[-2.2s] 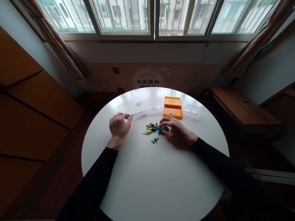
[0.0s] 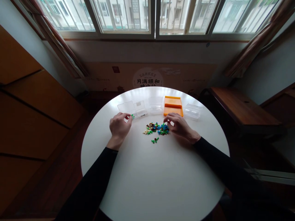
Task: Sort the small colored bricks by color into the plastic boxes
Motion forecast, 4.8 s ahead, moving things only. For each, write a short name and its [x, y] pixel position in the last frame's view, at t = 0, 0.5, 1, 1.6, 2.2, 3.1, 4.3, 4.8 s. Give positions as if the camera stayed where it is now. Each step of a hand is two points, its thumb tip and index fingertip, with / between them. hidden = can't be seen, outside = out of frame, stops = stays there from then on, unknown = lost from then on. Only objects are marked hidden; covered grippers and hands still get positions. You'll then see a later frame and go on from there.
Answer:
green brick: hidden hidden hidden [158, 138] [158, 138] [158, 138] [155, 130] [134, 116]
blue brick: hidden hidden hidden [161, 126] [173, 112] stops
left hand: [130, 117]/[130, 117] [133, 116]/[133, 118] [155, 133]/[156, 132] [158, 141]/[158, 137] [157, 140]/[157, 138] [155, 136]/[156, 136] [155, 132]/[154, 132] [131, 116]/[131, 118]
right hand: [169, 123]/[165, 124] [162, 128]/[159, 126] [161, 128]/[160, 129] [160, 127]/[160, 128] [173, 111]/[173, 112] [159, 135]/[159, 134] [158, 132]/[157, 131] [160, 129]/[158, 127]

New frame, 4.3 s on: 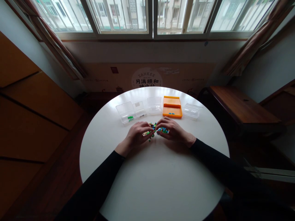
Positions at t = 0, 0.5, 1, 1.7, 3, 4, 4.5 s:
green brick: [154, 131] [133, 117] [132, 117] [132, 118] [132, 118] hidden hidden
dark brown brick: hidden hidden hidden hidden [151, 129] [140, 113] [139, 111]
left hand: [154, 133]/[153, 133] [130, 117]/[129, 119] [141, 121]/[141, 122] [153, 140]/[150, 137] [151, 131]/[150, 132] [140, 114]/[139, 115] [137, 111]/[137, 112]
right hand: [157, 133]/[156, 132] [159, 129]/[157, 128] [161, 131]/[158, 131] [161, 123]/[160, 124] [161, 128]/[160, 128] [161, 126]/[159, 128] [163, 123]/[161, 124]

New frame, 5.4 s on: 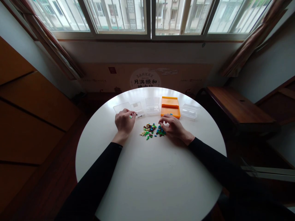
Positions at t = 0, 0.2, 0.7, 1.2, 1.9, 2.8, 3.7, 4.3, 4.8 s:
small tan brick: hidden hidden hidden hidden [146, 126] [145, 126] [138, 116] [137, 113] hidden
left hand: [134, 113]/[135, 114] [136, 113]/[137, 115] [147, 127]/[148, 127] [145, 126]/[145, 127] [144, 127]/[145, 128] [144, 125]/[144, 126] [137, 117]/[137, 118] [136, 113]/[137, 114] [139, 116]/[140, 116]

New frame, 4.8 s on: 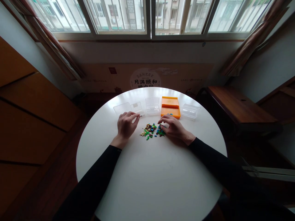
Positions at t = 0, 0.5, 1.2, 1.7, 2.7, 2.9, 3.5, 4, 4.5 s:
blue brick: hidden hidden hidden [162, 126] [171, 113] stops
left hand: [139, 116]/[140, 116] [148, 129]/[149, 126] [147, 128]/[148, 129] [148, 128]/[148, 129] [147, 128]/[148, 129] [147, 128]/[148, 129] [146, 130]/[148, 129] [147, 131]/[149, 129] [150, 132]/[152, 132]
right hand: [161, 126]/[158, 125] [162, 126]/[159, 126] [166, 128]/[163, 126] [162, 127]/[162, 129] [172, 113]/[171, 114] [167, 119]/[166, 120] [164, 128]/[162, 128] [162, 130]/[162, 130] [161, 129]/[162, 130]

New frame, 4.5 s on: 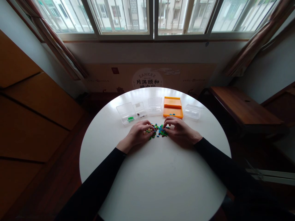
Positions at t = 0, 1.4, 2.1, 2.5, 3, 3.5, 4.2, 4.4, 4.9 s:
blue brick: [163, 128] [170, 113] hidden hidden hidden [178, 112] stops
left hand: [153, 132]/[154, 132] [152, 127]/[153, 127] [153, 128]/[154, 129] [151, 129]/[153, 128] [151, 129]/[150, 130] [152, 128]/[151, 129] [151, 127]/[151, 129] [152, 128]/[151, 129] [151, 125]/[150, 126]
right hand: [164, 129]/[165, 131] [171, 113]/[171, 114] [169, 116]/[168, 117] [165, 120]/[164, 121] [164, 122]/[163, 123] [163, 123]/[162, 124] [161, 125]/[161, 126] stops

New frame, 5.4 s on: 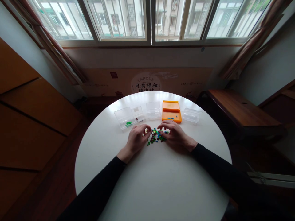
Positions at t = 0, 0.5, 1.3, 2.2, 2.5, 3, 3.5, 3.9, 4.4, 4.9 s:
blue brick: hidden [157, 130] [170, 118] stops
blue brick: hidden hidden hidden hidden [159, 131] [158, 131] [173, 117] stops
left hand: [149, 132]/[150, 132] [153, 133]/[153, 135] [156, 138]/[158, 136] [157, 140]/[156, 142] [155, 134]/[154, 135] [155, 133]/[154, 134] [154, 140]/[153, 140] stops
right hand: [159, 131]/[158, 131] [158, 132]/[158, 132] [171, 119]/[170, 118] [165, 123]/[165, 125] [161, 132]/[159, 132] [158, 134]/[158, 134] [174, 117]/[174, 118] [174, 118]/[174, 117] [173, 120]/[173, 116] [171, 122]/[170, 119]

